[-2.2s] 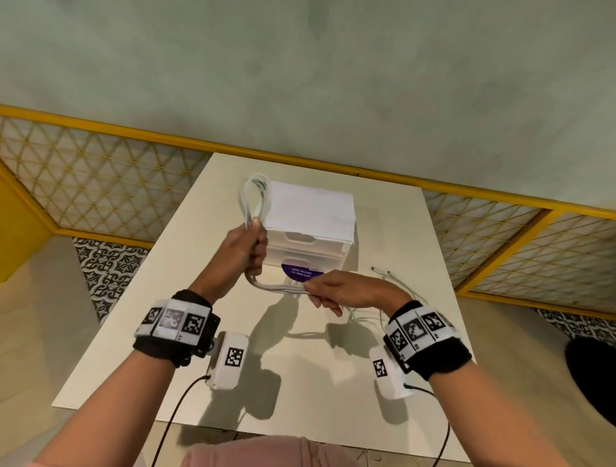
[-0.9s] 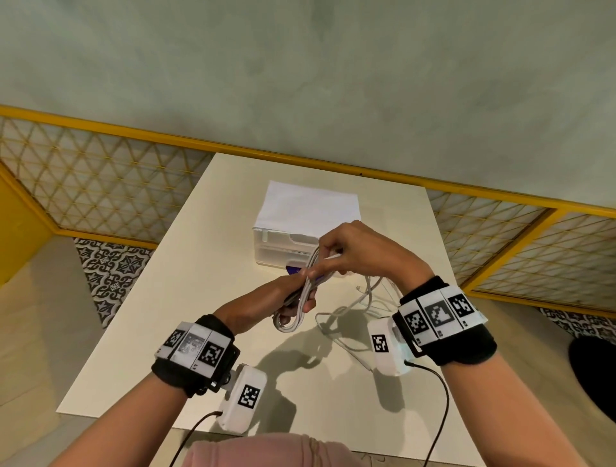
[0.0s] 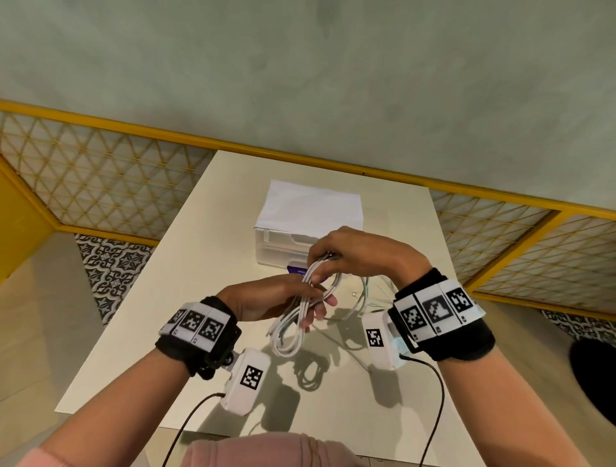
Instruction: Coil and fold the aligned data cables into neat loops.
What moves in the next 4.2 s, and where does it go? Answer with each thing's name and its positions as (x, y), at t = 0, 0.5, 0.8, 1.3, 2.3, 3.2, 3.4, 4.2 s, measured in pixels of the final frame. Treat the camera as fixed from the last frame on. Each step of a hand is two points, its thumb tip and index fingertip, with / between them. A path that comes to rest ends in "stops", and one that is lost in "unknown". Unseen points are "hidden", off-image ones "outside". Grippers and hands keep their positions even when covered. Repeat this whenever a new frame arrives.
bundle of white data cables: (302, 308) (272, 274) (272, 281) (269, 274) (269, 270) (296, 265) (295, 259) (281, 245)
left hand: (325, 291)/(334, 307) (283, 243)/(280, 280) (288, 254)/(277, 293) (289, 259)/(269, 287) (289, 273)/(261, 289) (287, 226)/(308, 266) (281, 223)/(312, 253) (243, 212)/(276, 227)
right hand: (310, 278)/(309, 274) (337, 245)/(334, 254) (332, 238)/(328, 248) (332, 249)/(327, 262) (338, 236)/(333, 251) (299, 248)/(302, 272) (299, 248)/(304, 273) (293, 254)/(305, 284)

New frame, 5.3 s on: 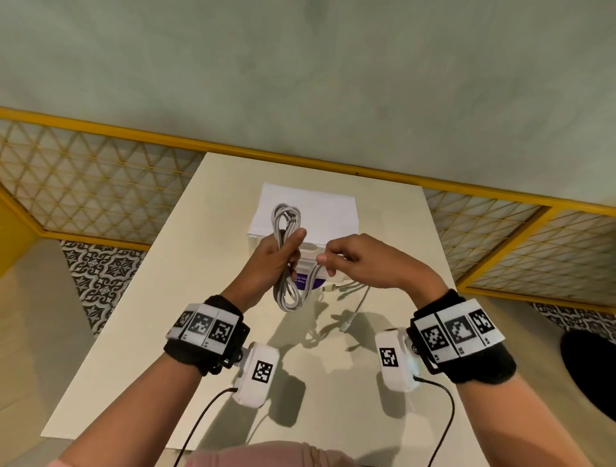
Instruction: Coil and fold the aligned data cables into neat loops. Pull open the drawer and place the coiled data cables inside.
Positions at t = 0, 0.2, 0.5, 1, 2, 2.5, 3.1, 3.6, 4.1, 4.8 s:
bundle of white data cables: (288, 258) (305, 267) (293, 278) (315, 297) (307, 282) (307, 280) (304, 297) (307, 317) (340, 306) (301, 280)
clear plastic drawer: (306, 264) (306, 264) (306, 264) (306, 264) (306, 264) (306, 264) (306, 264) (306, 264) (304, 256) (293, 275)
left hand: (304, 228)/(295, 256) (316, 234)/(327, 267) (316, 235)/(307, 274) (341, 258)/(327, 299) (314, 244)/(337, 261) (316, 256)/(321, 271) (292, 242)/(302, 241) (300, 269)/(296, 278) (278, 257)/(295, 266) (271, 291)/(293, 307)
right hand: (317, 254)/(331, 273) (309, 255)/(323, 271) (328, 242)/(353, 272) (322, 235)/(338, 245) (318, 250)/(311, 257) (297, 301)/(296, 288) (293, 316)/(306, 314) (297, 329)/(309, 336) (329, 316)/(337, 322) (304, 293)/(303, 294)

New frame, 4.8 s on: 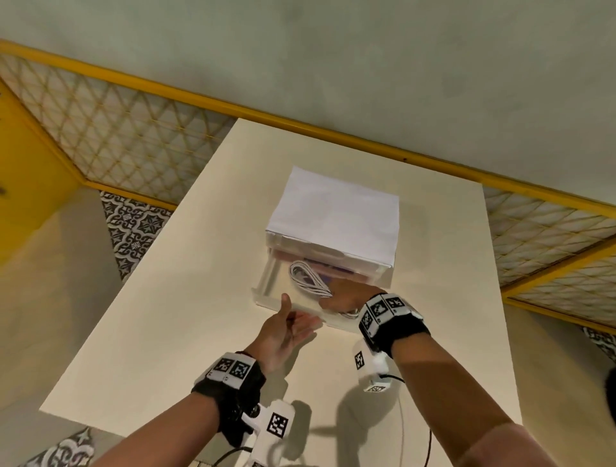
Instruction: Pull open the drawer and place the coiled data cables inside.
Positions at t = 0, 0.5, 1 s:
bundle of white data cables: (321, 287) (337, 288) (336, 278)
right hand: (322, 304)/(320, 303) (329, 287)/(328, 288) (337, 286)/(351, 280)

